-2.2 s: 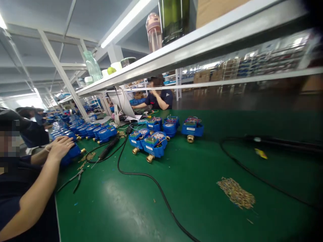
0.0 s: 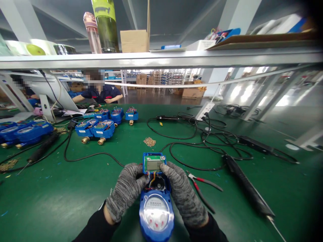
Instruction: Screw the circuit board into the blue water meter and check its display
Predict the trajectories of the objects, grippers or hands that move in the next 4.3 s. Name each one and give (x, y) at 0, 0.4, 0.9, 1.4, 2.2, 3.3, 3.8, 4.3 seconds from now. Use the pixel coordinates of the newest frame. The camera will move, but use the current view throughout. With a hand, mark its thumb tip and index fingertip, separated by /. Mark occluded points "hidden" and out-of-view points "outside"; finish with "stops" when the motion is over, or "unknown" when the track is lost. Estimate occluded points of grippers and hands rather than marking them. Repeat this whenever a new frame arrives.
blue water meter: (156, 204) (157, 204) (157, 204) (157, 205) (159, 205) (162, 209) (157, 210) (157, 209)
green circuit board with LCD display: (154, 164) (156, 163) (156, 163) (157, 163) (157, 163) (161, 168) (161, 174) (163, 174)
left hand: (150, 175)/(152, 170) (150, 179)/(156, 167) (147, 182)/(150, 172) (152, 197)/(156, 173) (151, 179)/(152, 177) (153, 190)/(156, 182) (149, 183)/(151, 179) (150, 183)/(148, 183)
right hand: (166, 167)/(158, 167) (171, 176)/(165, 167) (168, 179)/(166, 167) unknown

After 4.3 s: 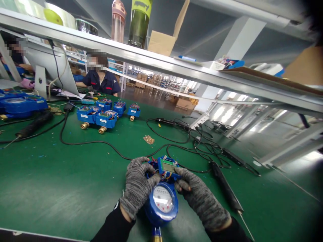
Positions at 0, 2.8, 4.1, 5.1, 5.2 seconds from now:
blue water meter: (161, 196) (167, 189) (168, 196) (168, 193) (166, 195)
right hand: (178, 181)/(175, 171) (182, 168)/(182, 181) (182, 170)/(177, 178) (178, 166)/(182, 184) (175, 167)/(179, 180)

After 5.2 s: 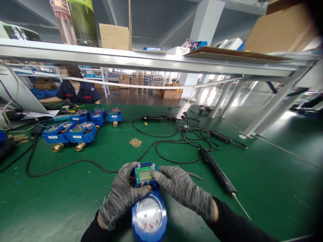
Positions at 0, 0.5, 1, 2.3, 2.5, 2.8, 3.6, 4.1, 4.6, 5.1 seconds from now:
blue water meter: (149, 208) (148, 210) (147, 209) (141, 197) (146, 200) (146, 202) stops
left hand: (150, 186)/(141, 165) (150, 188)/(139, 165) (148, 188)/(138, 166) (132, 174)/(137, 170) (128, 172)/(132, 167) (131, 178)/(131, 173) (137, 189)/(137, 184) (137, 181)/(137, 180) (140, 187)/(138, 184) (134, 186)/(138, 184)
right hand: (153, 173)/(162, 185) (138, 194)/(143, 162) (134, 192)/(140, 165) (144, 189)/(147, 165) (143, 189)/(147, 164) (141, 187)/(145, 165) stops

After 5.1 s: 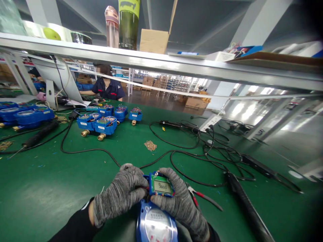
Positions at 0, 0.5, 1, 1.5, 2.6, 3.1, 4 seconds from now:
left hand: (145, 191)/(149, 190) (140, 181)/(140, 182) (157, 199)/(154, 170) (161, 199)/(157, 173) (165, 200)/(158, 174) (147, 204)/(153, 187) (135, 212)/(142, 200)
right hand: (152, 197)/(159, 172) (151, 198)/(158, 174) (148, 198)/(155, 175) (162, 221)/(164, 173) (180, 195)/(174, 178) (162, 191)/(162, 177) (158, 192)/(160, 178)

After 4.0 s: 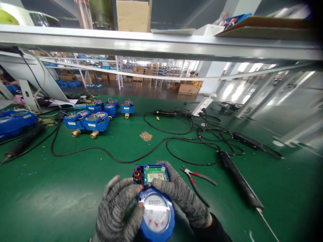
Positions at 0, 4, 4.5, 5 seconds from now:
blue water meter: (155, 205) hidden hidden (158, 196)
black electric screwdriver: (240, 179) (171, 119) (185, 100) (208, 131)
right hand: (154, 181)/(157, 167) (168, 117)/(172, 118) (204, 101)/(202, 103) (285, 116)/(243, 117)

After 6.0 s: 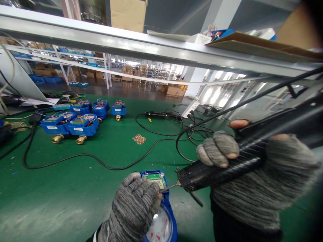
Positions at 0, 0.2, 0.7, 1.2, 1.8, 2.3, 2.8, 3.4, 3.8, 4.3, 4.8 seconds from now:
blue water meter: (159, 212) (160, 213) (160, 214) (162, 214) (162, 211) (158, 204) (155, 197) (155, 197) (155, 197) (155, 197) (157, 201)
black electric screwdriver: (250, 151) (249, 147) (226, 137) (223, 131) (220, 125) (162, 121) (159, 123) (177, 119) (182, 122) (183, 121) (178, 116)
left hand: (159, 192)/(161, 190) (164, 196)/(161, 184) (157, 195)/(157, 186) (154, 195)/(156, 185) (151, 196)/(154, 187) unknown
right hand: (286, 132)/(242, 126) (273, 130)/(237, 126) (201, 139)/(190, 133) unknown

